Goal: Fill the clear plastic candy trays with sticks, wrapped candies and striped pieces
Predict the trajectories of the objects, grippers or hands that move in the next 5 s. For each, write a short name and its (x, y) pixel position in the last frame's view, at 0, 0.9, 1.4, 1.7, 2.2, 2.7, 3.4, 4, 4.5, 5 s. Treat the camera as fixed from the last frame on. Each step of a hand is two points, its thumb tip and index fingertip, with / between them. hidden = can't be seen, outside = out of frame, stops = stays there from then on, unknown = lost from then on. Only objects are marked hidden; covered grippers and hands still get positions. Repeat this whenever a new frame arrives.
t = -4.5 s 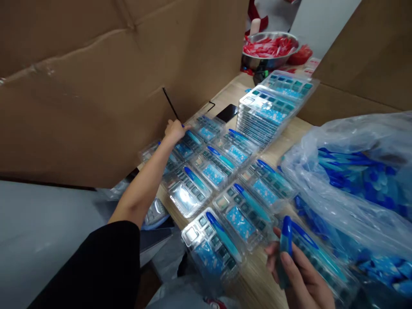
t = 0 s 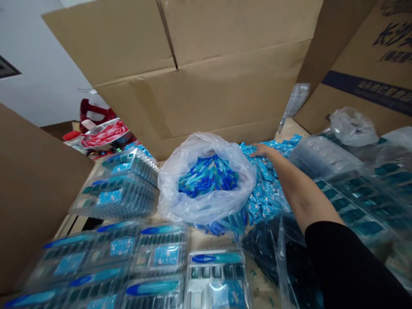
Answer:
bunch of blue wrapped candies: hidden hidden (285, 157) outside outside outside outside outside outside outside
right hand: (247, 156)/(248, 152) (240, 145)/(242, 142) (273, 153)/(272, 149) outside outside outside outside unknown

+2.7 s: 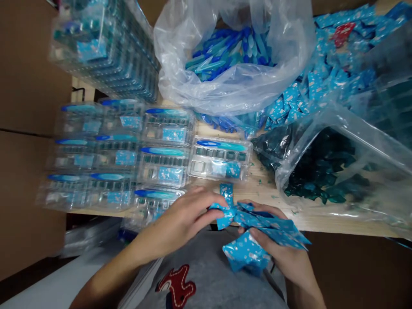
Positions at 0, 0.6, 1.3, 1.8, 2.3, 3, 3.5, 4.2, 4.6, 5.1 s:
bunch of blue wrapped candies: (264, 235) (294, 242) (272, 225) (253, 212) (242, 196) (188, 207) (194, 204) (174, 215) (189, 211) (161, 233)
blue wrapped candy: (227, 193) (228, 197) (193, 184) (163, 174) (157, 170) stops
blue wrapped candy: hidden hidden hidden hidden (160, 140) (167, 127) stops
blue wrapped candy: hidden hidden hidden hidden hidden hidden hidden (122, 196) (110, 156) (55, 166)
left hand: (216, 204)/(223, 204) (221, 196)/(228, 192) (218, 213)/(224, 208) (157, 167)/(158, 162) (151, 139)/(151, 134) (169, 174)/(171, 177) (95, 114)/(98, 108) (153, 183)/(155, 188) (95, 150)/(93, 146) (109, 191)/(108, 189)
right hand: (251, 227)/(254, 212) (275, 229)/(278, 226) unknown

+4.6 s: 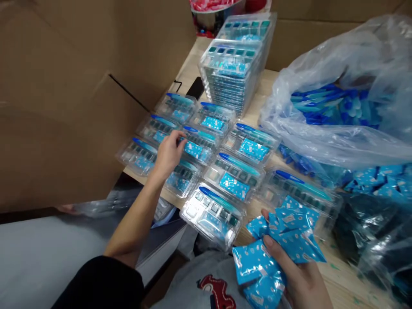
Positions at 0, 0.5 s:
bunch of blue wrapped candies: (277, 249) (247, 258)
left hand: (185, 141)/(186, 137) (226, 196)/(225, 194)
right hand: (264, 233)/(261, 221) (240, 235)/(234, 229)

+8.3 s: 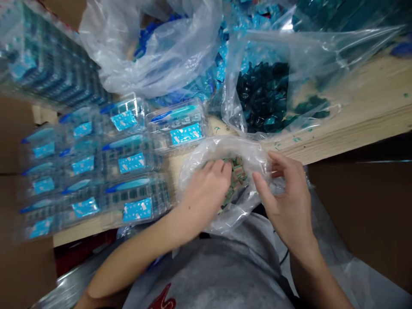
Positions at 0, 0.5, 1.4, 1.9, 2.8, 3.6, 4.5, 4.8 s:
left hand: (219, 178)/(228, 176) (222, 165)/(222, 163) (205, 156)/(196, 161) (202, 167)/(200, 165) (205, 170)/(205, 167) (188, 170)/(190, 169) (203, 173)/(205, 173) (199, 176)/(203, 177)
right hand: (255, 172)/(263, 153) (254, 168)/(255, 152) (223, 181)/(216, 172) (210, 179)/(201, 165) (213, 181)/(207, 174) (218, 173)/(219, 159) (221, 177)/(217, 171) (222, 173)/(225, 165)

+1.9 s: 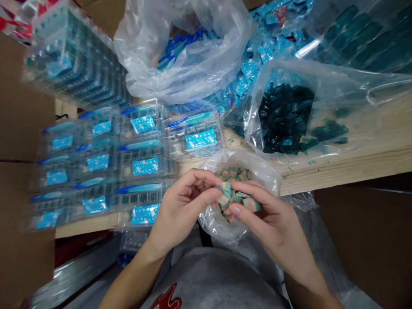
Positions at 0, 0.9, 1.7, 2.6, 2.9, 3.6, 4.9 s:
handful of green and tan striped pieces: (237, 197) (236, 196) (237, 195) (244, 199) (243, 201) (275, 192) (253, 210)
small stack of striped pieces: hidden hidden hidden hidden hidden (214, 205) (228, 209)
left hand: (224, 188)/(222, 185) (225, 190)/(227, 188) (211, 190)/(213, 189) (223, 193)/(226, 193) (220, 197)/(224, 199) (211, 200)/(211, 200) (224, 203)/(226, 202)
right hand: (230, 201)/(224, 187) (231, 200)/(227, 194) (240, 196)/(244, 185) (241, 200)/(241, 196) (246, 198)/(250, 191) (265, 187)/(271, 181) (242, 205)/(238, 202)

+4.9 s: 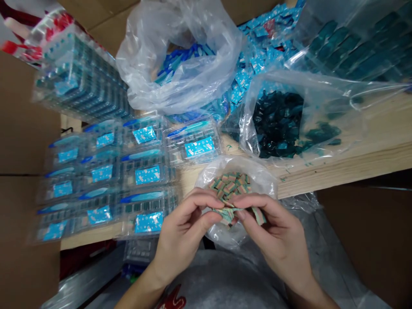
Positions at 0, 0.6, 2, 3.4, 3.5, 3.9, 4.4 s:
handful of green and tan striped pieces: (248, 214) (251, 200) (210, 200) (242, 205) (227, 210) (219, 211) hidden
small stack of striped pieces: (225, 214) (166, 156) (171, 156) stops
small stack of striped pieces: hidden hidden hidden (206, 190) (210, 195) (216, 209) (188, 197)
left hand: (220, 209)/(222, 207) (165, 152)/(168, 151) (195, 192)/(195, 194) (205, 194)/(204, 194) (206, 197)/(205, 196) (209, 211)/(215, 210) (185, 200)/(185, 197)
right hand: (238, 210)/(233, 208) (245, 200)/(241, 198) (208, 200)/(203, 190) (238, 204)/(227, 201) (235, 210)/(218, 203) (227, 221)/(211, 212) (232, 197)/(223, 204)

